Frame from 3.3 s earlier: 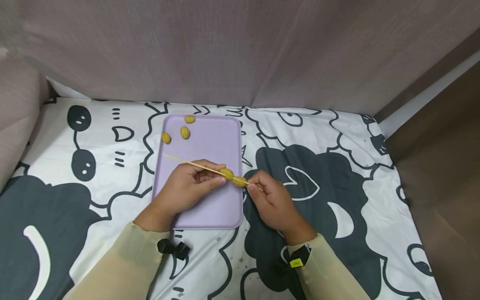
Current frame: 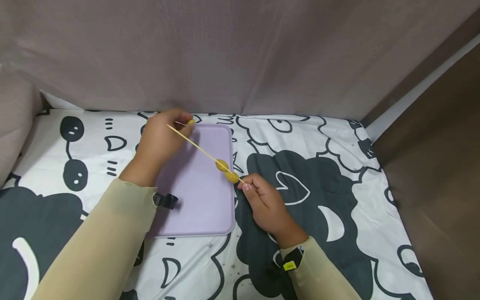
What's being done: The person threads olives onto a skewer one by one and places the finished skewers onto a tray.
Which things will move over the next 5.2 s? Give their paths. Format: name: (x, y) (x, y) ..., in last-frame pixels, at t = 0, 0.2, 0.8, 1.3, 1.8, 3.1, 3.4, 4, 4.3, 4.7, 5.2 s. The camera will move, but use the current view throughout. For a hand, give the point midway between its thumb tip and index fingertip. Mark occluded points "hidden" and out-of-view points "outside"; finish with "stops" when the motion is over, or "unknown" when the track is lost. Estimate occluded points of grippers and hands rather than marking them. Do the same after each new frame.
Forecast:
wooden skewer with olives: (208, 155) (210, 151) (216, 150) (210, 153) (209, 157) (197, 164) (197, 164) (198, 164) (200, 165) stops
green olive: (191, 122) (194, 127) (188, 144) (185, 157) (177, 154) (147, 140) (147, 141) (153, 142) (158, 143) (163, 144) (171, 147)
left hand: (200, 123) (204, 128) (194, 140) (192, 153) (186, 150) (154, 137) (155, 137) (161, 141) (167, 142) (172, 144) (177, 150)

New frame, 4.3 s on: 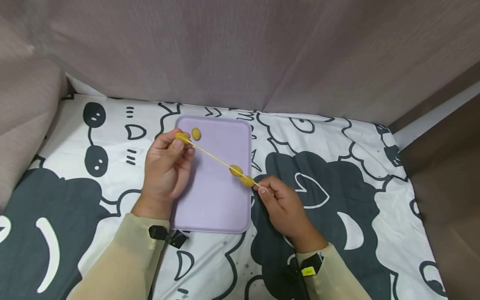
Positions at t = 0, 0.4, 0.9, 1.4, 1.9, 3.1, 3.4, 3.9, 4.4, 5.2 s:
green olive: (182, 137) (187, 139) (195, 143) (201, 146) (208, 150) (219, 157) (221, 158) (224, 161) (226, 164) (228, 165)
left hand: (189, 137) (195, 139) (199, 145) (208, 148) (214, 154) (223, 163) (226, 164) (230, 165) (233, 165) (235, 166)

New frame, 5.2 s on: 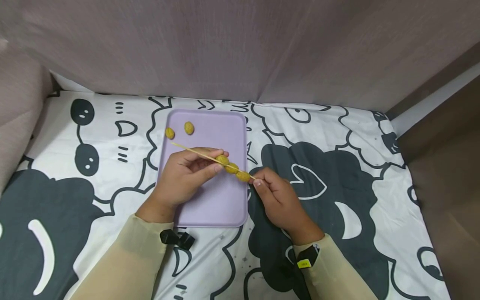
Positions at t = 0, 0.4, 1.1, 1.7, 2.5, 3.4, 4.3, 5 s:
wooden skewer with olives: (215, 160) (215, 161) (216, 150) stops
green olive: (222, 160) (223, 160) (222, 152) stops
green olive: (189, 127) (189, 127) (189, 127) hidden hidden (198, 142) (202, 144) (193, 139)
left hand: (230, 160) (231, 160) (230, 154) (199, 130) (203, 127) (212, 143) (215, 145) (198, 134)

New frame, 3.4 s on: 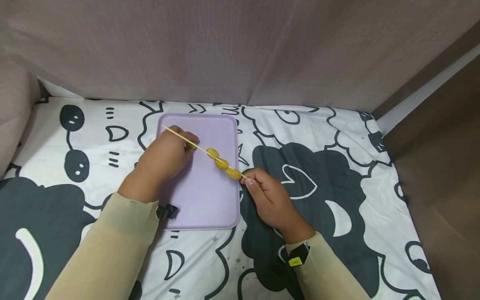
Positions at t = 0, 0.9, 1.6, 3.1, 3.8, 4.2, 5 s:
green olive: (190, 145) (193, 147) (184, 142) (158, 128) stops
left hand: (204, 145) (206, 147) (189, 137) (162, 126) (156, 125) stops

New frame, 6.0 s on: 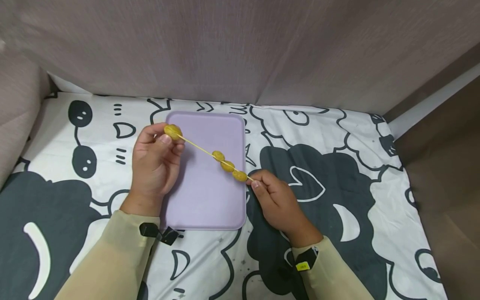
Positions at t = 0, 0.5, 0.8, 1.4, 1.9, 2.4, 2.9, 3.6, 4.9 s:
green olive: (173, 132) (181, 135) (186, 138) (197, 145) (202, 148) (204, 150) (205, 151) (206, 149) (204, 146)
left hand: (179, 131) (187, 136) (191, 139) (201, 145) (206, 148) (207, 150) (209, 151) (210, 149) (186, 138)

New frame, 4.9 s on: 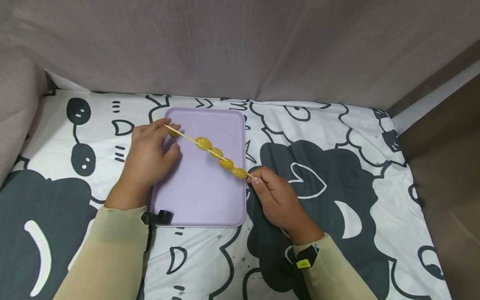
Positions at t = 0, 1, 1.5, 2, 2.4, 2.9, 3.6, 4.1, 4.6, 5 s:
green olive: hidden (177, 140) (180, 136) (165, 132) (157, 130) (154, 129) (152, 132) (159, 136) (165, 137) (167, 138)
left hand: (185, 135) (189, 139) (192, 138) (180, 130) (170, 129) (165, 127) (163, 129) (169, 134) (174, 136) (176, 136)

